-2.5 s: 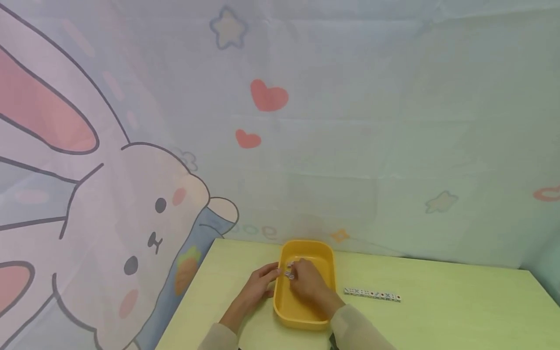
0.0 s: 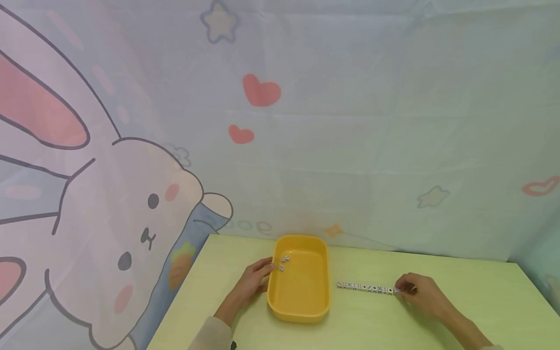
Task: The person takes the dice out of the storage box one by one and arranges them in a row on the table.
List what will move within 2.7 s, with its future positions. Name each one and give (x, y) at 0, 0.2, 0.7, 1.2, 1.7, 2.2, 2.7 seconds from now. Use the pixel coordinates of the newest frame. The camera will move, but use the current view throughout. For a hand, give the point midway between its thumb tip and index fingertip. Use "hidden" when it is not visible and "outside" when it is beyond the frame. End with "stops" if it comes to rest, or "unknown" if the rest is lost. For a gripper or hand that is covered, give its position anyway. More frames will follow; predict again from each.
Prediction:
right hand: (387, 285) (385, 286) (384, 286) (361, 268) (335, 259) (319, 251) (298, 246)

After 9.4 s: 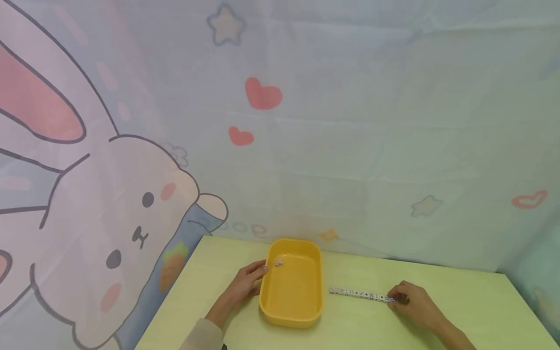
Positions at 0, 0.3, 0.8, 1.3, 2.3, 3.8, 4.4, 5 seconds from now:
small white die: (281, 262) (281, 262) (281, 262) (281, 262) (281, 262) (282, 269) (299, 259) (337, 264)
right hand: (378, 293) (372, 284) (331, 265) (297, 256) (276, 256) (282, 265) (295, 256) (331, 261)

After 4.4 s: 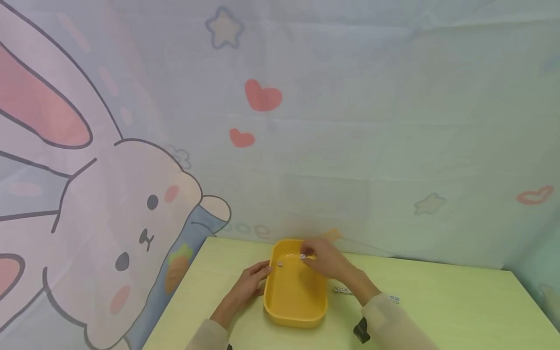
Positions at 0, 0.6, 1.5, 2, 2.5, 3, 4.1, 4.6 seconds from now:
small white die: (303, 256) (340, 258) (398, 284) (404, 298) stops
right hand: (299, 253) (334, 256) (388, 280) (394, 294) (390, 293) (389, 294) (317, 251) (302, 246)

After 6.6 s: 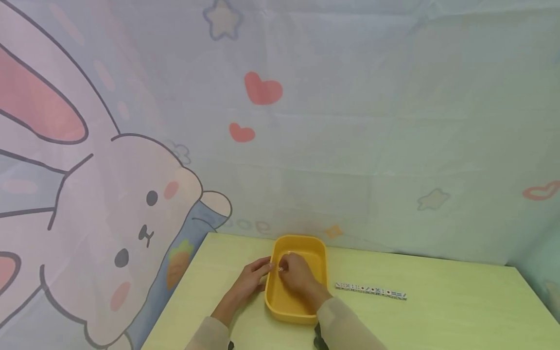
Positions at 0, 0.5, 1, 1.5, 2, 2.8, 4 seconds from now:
small white die: (281, 268) (279, 270) (292, 262) (331, 255) (372, 267) (414, 295) (411, 300)
right hand: (279, 264) (277, 265) (291, 259) (326, 253) (364, 263) (402, 290) (398, 294)

